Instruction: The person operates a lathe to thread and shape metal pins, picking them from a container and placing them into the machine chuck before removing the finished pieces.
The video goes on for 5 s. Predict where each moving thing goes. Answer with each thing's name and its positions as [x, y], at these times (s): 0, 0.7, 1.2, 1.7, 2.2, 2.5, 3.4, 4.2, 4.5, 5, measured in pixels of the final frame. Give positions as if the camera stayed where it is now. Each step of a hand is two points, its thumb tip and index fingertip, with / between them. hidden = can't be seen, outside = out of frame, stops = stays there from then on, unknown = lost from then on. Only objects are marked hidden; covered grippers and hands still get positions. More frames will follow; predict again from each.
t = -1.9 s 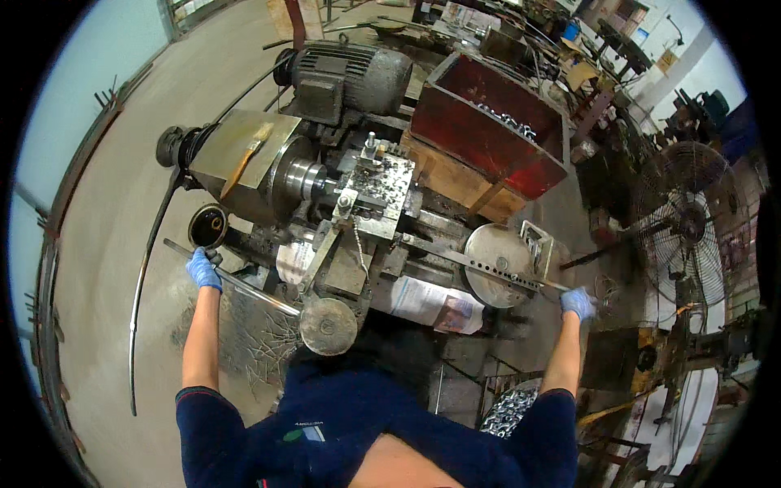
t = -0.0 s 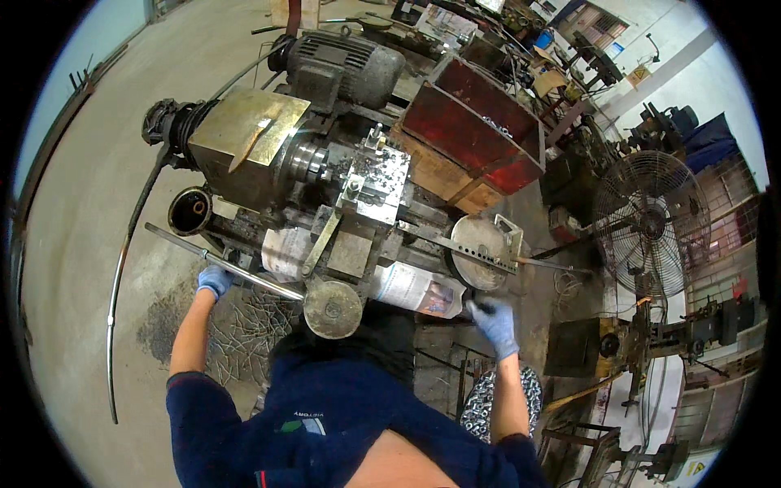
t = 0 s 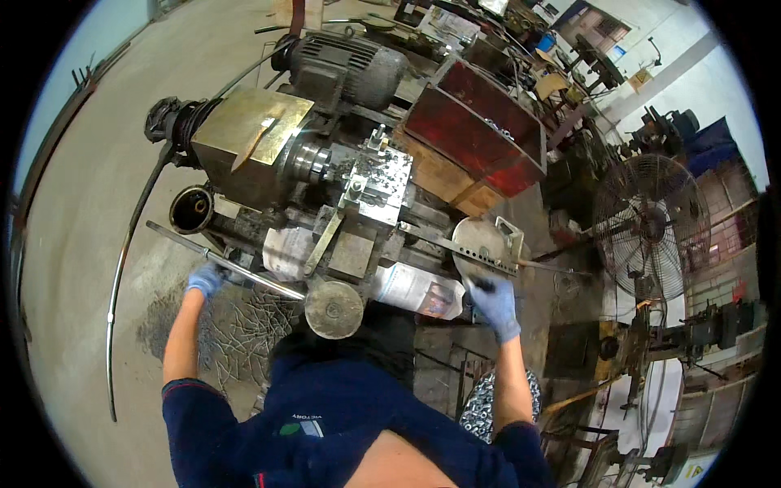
wooden-handled brush: [254, 142] [254, 142] [254, 142] [254, 142] [293, 118] [326, 171] [261, 128] [254, 132] stops
long bent chuck lever: [123, 259] [158, 244] [176, 254] stops
short metal pin: [336, 166] [335, 166] [402, 146] hidden hidden hidden hidden hidden hidden hidden
left hand: [226, 268]/[219, 264] [165, 282]/[155, 297] [197, 198]/[175, 170] [244, 151]/[240, 135] [298, 115]/[297, 108] [311, 183]/[319, 165] [248, 158]/[252, 134] [262, 244]/[256, 241] [266, 247]/[263, 244] [287, 236]/[287, 230]
right hand: [465, 290]/[469, 286] [317, 182]/[336, 172] [397, 152]/[411, 147] [481, 198]/[491, 187] [491, 267]/[497, 261] [506, 293]/[510, 289] [525, 328]/[527, 331] [489, 373]/[497, 381] [490, 373]/[500, 383] [500, 356]/[503, 360]

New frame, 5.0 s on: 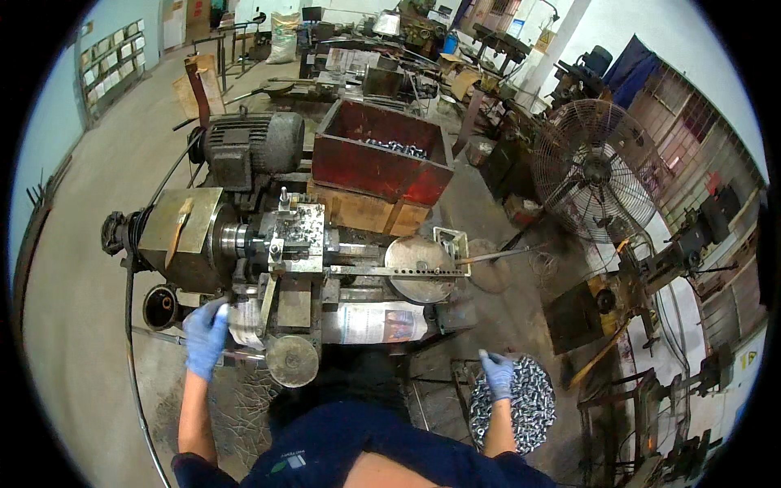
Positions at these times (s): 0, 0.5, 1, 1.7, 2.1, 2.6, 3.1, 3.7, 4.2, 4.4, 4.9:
long bent chuck lever: [129, 351] [129, 351] [129, 351] [129, 351] [126, 344] [125, 348] [110, 335] [111, 377] stops
steel carriage feed lever: [495, 255] [495, 255] [495, 255] [495, 255] [495, 255] [495, 255] [495, 255] [506, 256] [514, 258] [514, 251] [520, 269]
feed disc with perforated link bar: [420, 270] [420, 270] [420, 270] [420, 270] [420, 270] [420, 270] [420, 270] [420, 270] [414, 271] [400, 265] [397, 265]
short metal pin: [483, 355] [339, 313] [324, 297] [272, 234] [268, 236] [257, 238] [260, 240] hidden hidden hidden hidden
left hand: [229, 309]/[228, 304] [332, 306]/[337, 317] [310, 289]/[309, 303] [117, 339]/[118, 337] [136, 391]/[138, 394] [141, 398]/[139, 406] [111, 393]/[109, 391] [196, 349]/[194, 349] [237, 296]/[235, 296] [240, 290]/[237, 290] [243, 279]/[241, 280]
right hand: [479, 354]/[486, 356] [328, 345]/[326, 328] [309, 334]/[309, 318] [254, 260]/[277, 244] [254, 260]/[272, 246] [246, 262]/[258, 248] [236, 261]/[252, 242] [325, 263]/[342, 257] [452, 274]/[462, 270] stops

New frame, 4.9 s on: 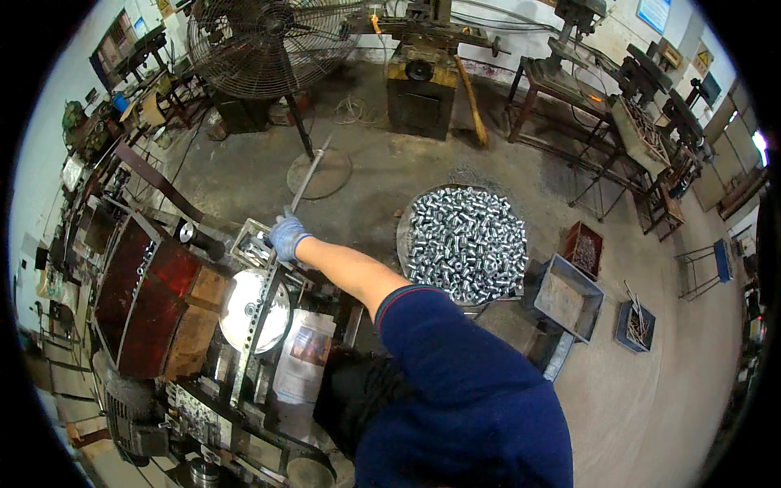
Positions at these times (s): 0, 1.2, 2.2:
steel carriage feed lever: [307, 177] [384, 225] [383, 228]
feed disc with perforated link bar: [255, 311] [285, 262] [280, 262]
left hand: [244, 453]/[247, 452] outside outside
right hand: [284, 252]/[281, 243] [448, 211]/[457, 199] [446, 218]/[454, 204]

